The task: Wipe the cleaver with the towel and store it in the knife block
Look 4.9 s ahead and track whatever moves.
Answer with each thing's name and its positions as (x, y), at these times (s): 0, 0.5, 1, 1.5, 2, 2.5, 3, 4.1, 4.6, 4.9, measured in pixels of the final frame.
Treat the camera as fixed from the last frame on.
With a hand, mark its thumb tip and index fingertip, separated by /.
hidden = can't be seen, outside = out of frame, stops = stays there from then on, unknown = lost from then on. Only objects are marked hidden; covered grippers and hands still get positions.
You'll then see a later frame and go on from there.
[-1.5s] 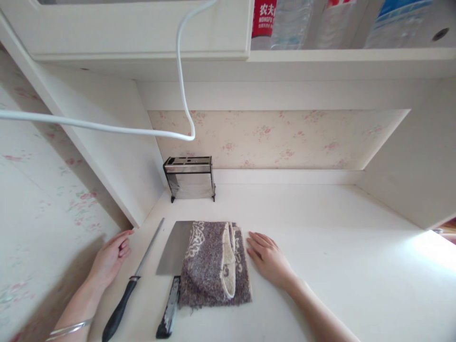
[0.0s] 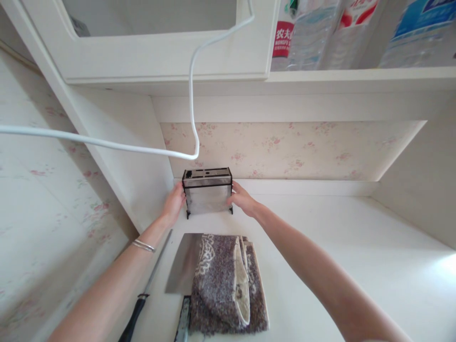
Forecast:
metal knife block with black frame: (208, 192) (257, 191) (273, 192) stops
cleaver with black handle: (182, 273) (182, 273) (182, 273) (182, 273) (182, 273) (183, 272) (183, 262) (261, 235) (255, 237) (253, 235)
brown patterned towel: (228, 284) (228, 284) (228, 284) (228, 284) (224, 281) (234, 257) (264, 239) hidden hidden hidden
left hand: (181, 182)/(188, 181) (233, 180)/(237, 178) (246, 181)/(250, 179) (217, 211)/(223, 211) (180, 290)/(183, 284) (193, 304)/(185, 310) (190, 289)/(181, 306) (268, 281)/(263, 276) (264, 277)/(260, 275) (264, 277)/(262, 278)
right hand: (228, 201)/(224, 183) (283, 207)/(276, 185) (296, 205)/(288, 185) (284, 222)/(285, 225) (229, 322)/(221, 269) (251, 284)/(238, 257) (282, 240)/(269, 237) unknown

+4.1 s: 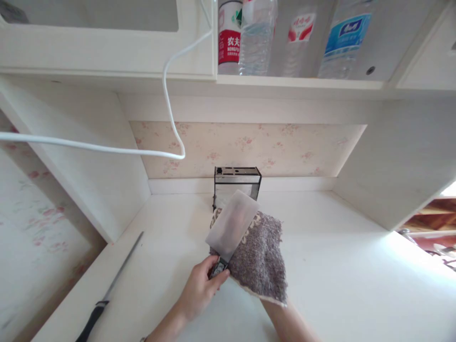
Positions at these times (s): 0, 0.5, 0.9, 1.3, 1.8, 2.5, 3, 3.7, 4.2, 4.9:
cleaver with black handle: (229, 231) (221, 235) (222, 232) (227, 222) (247, 220) (240, 256) (243, 254) (244, 254) (218, 231) (237, 216)
brown patterned towel: hidden hidden hidden (229, 251) (243, 243) (262, 234) (269, 233) (285, 233) (270, 227) (232, 254)
left hand: (228, 271)/(226, 269) (225, 269)/(224, 268) (226, 269)/(226, 271) (226, 277)/(228, 267) (229, 279)/(231, 276) (228, 284)/(232, 277) (229, 283)/(232, 271) (224, 285)/(226, 274) (193, 257)/(207, 263) (211, 261)/(218, 292)

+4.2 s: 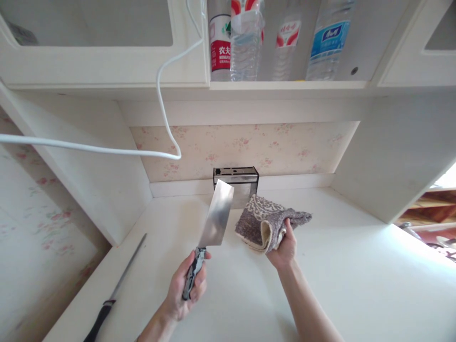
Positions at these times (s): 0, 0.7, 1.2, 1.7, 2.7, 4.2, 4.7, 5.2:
cleaver with black handle: (214, 223) (232, 211) (231, 212) (229, 222) (235, 260) (234, 242) (247, 239) (247, 245)
brown patterned towel: (268, 223) (232, 249) (234, 246) (243, 241) (281, 224) (316, 259) stops
left hand: (195, 254)/(208, 259) (212, 257)/(220, 285) (209, 250)/(211, 274) (207, 252)/(210, 276) (208, 263)/(211, 286) (217, 263)/(219, 274) (247, 272)/(246, 272) (250, 286)/(248, 269)
right hand: (282, 219)/(275, 215) (228, 246)/(230, 240) (230, 243)/(233, 236) (238, 238)/(241, 230) (277, 219)/(275, 217) (358, 250)/(357, 249) (278, 282)/(274, 277) (251, 279)/(241, 272)

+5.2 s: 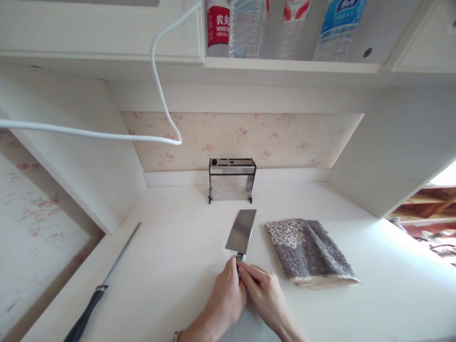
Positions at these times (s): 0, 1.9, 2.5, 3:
brown patterned towel: (309, 251) (309, 251) (306, 241) (276, 209)
honing steel with black handle: (104, 284) (107, 279) (176, 259) (205, 230)
left hand: (241, 275)/(241, 258) (106, 293)/(98, 307) (174, 275)/(173, 279) (207, 247)/(202, 257)
right hand: (242, 269)/(233, 262) (257, 286)/(257, 278) (291, 251)/(295, 234) (283, 214)/(288, 206)

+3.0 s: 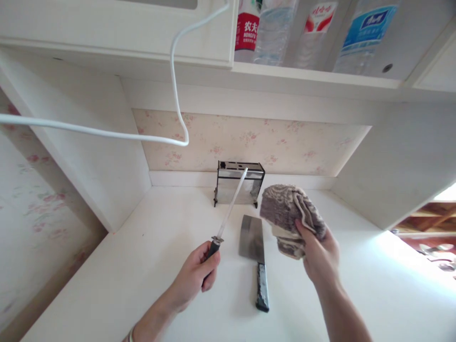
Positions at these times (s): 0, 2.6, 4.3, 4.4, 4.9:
brown patterned towel: (291, 217) (238, 261) (234, 254) (230, 258) (247, 245)
honing steel with black handle: (219, 236) (262, 204) (260, 205) (256, 205) (220, 283)
left hand: (219, 253)/(214, 263) (234, 277)/(225, 294) (226, 267)/(221, 281) (225, 270)/(219, 284) (228, 267)/(224, 280)
right hand: (298, 222)/(301, 215) (242, 236)/(234, 233) (247, 236)/(235, 233) (243, 238)/(232, 234) (256, 225)/(247, 224)

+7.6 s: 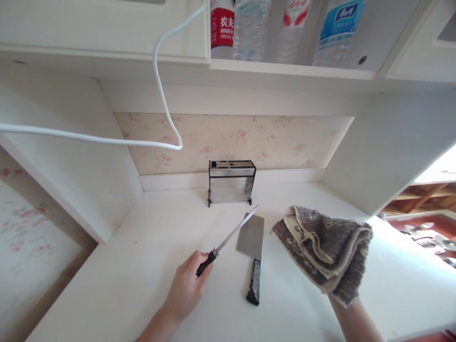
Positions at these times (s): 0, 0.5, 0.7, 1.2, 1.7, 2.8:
brown patterned towel: hidden (310, 253) (319, 259) stops
honing steel with black handle: (217, 250) (215, 246) (216, 246) (207, 243) (207, 247) (221, 267)
left hand: (211, 266)/(212, 262) (209, 263)/(209, 262) (209, 262)/(208, 263) (203, 257)/(202, 258) (201, 261)/(201, 260) (215, 270)/(213, 285)

